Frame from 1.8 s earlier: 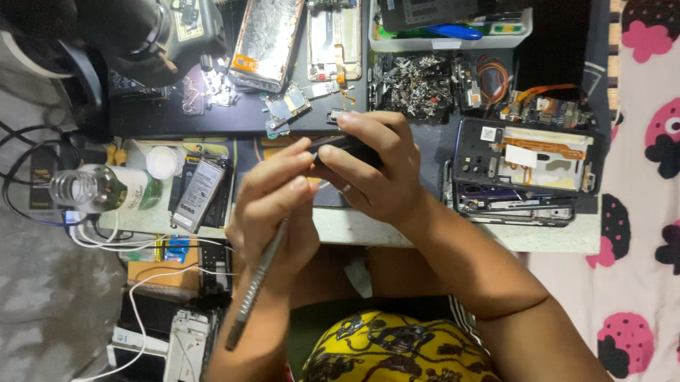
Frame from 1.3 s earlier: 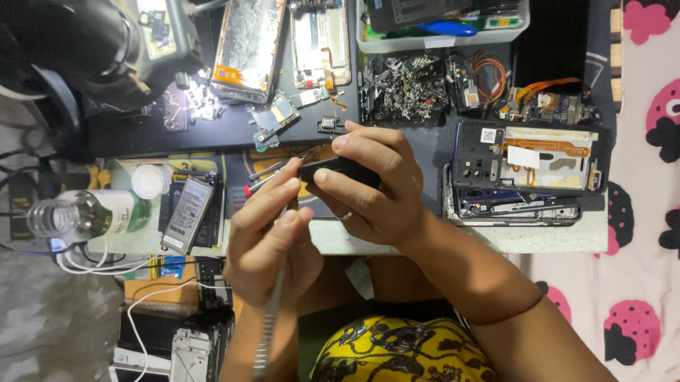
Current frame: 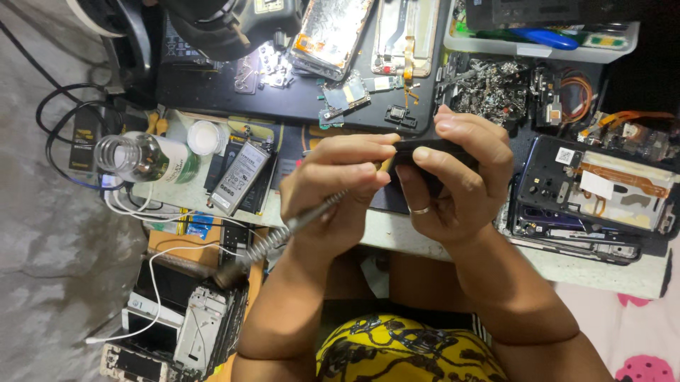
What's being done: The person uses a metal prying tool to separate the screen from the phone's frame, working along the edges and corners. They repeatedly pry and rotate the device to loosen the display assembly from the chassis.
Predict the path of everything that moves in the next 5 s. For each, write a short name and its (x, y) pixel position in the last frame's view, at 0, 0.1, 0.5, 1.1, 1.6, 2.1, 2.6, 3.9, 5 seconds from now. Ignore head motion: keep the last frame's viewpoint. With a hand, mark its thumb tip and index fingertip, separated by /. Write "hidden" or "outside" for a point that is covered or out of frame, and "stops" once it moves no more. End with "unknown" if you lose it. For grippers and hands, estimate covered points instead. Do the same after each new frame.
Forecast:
black smartphone: (436, 154) (438, 158) (440, 162) (430, 158) (435, 151) (433, 165) (449, 167) (467, 162) (480, 163)
metal prying tool with ribbed handle: (297, 225) (288, 209) (301, 205) (327, 254) (326, 227) (345, 249) (324, 248) (354, 261) (395, 276)
left hand: (388, 177)/(369, 171) (386, 178)/(366, 170) (387, 190)/(369, 180) (388, 186)/(361, 188) (385, 177)/(358, 173) (391, 194)/(363, 194) (405, 204)/(374, 199) (424, 208)/(399, 203) (463, 203)/(435, 206)
right hand: (397, 165)/(422, 154) (396, 169)/(422, 157) (409, 184)/(433, 166) (407, 172)/(421, 157) (410, 162)/(424, 147) (397, 183)/(418, 164) (411, 195)/(447, 174) (428, 178)/(469, 164) (490, 185)/(496, 161)

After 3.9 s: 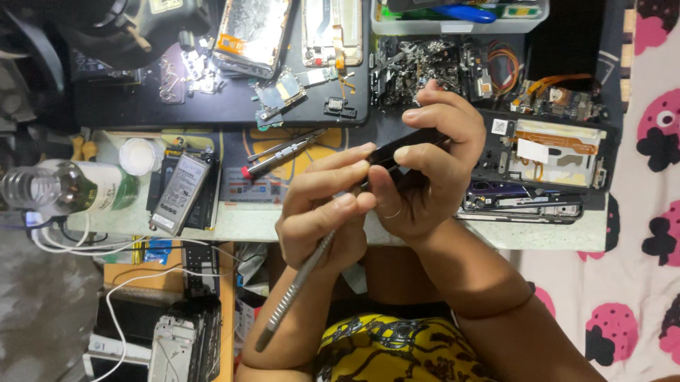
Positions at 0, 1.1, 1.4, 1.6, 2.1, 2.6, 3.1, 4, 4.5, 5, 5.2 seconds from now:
black smartphone: (408, 147) (419, 146) (426, 142) (421, 139) (424, 149) (433, 150) (453, 129) (451, 120) (444, 125) (421, 157) (394, 182)
metal prying tool with ribbed handle: (310, 265) (354, 273) (381, 282) (373, 275) (295, 245) (362, 286) (395, 248) (423, 250) (394, 248) (315, 275) (296, 345)
left hand: (374, 200)/(347, 199) (411, 188)/(381, 196) (408, 178)/(394, 192) (403, 176)/(388, 190) (386, 195)/(360, 197) (417, 207)/(393, 213) (448, 169)/(430, 168) (434, 165)/(431, 161) (422, 165)/(420, 155) (388, 214)/(376, 216) (377, 268)/(346, 267)
right hand: (373, 169)/(410, 149) (430, 167)/(435, 142) (434, 168)/(440, 139) (422, 165)/(441, 137) (390, 173)/(438, 147) (446, 147)/(475, 128) (488, 98)/(508, 92) (488, 92)/(506, 98) (479, 98)/(508, 93) (431, 162)/(460, 134) (370, 213)/(403, 182)

